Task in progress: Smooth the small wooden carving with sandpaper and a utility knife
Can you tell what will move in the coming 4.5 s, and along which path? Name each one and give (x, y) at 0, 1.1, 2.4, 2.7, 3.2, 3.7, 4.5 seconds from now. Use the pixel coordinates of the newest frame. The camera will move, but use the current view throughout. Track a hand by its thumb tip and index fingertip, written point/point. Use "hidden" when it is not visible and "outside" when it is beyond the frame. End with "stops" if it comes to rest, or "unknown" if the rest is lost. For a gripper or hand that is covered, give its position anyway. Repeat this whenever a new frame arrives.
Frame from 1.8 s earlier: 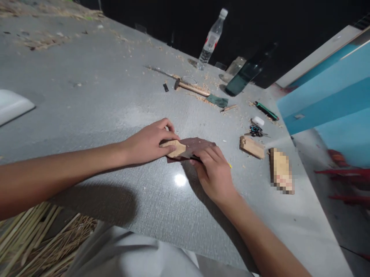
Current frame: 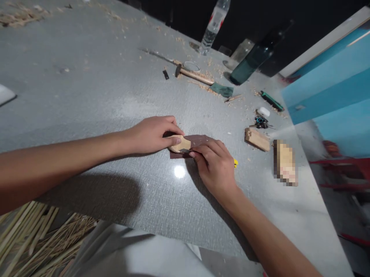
right hand: (193, 150)/(190, 151) (193, 152)/(193, 159) (193, 152)/(194, 157) (193, 151)/(193, 156) (193, 150)/(193, 157) (191, 150)/(191, 154) (188, 154)/(188, 158)

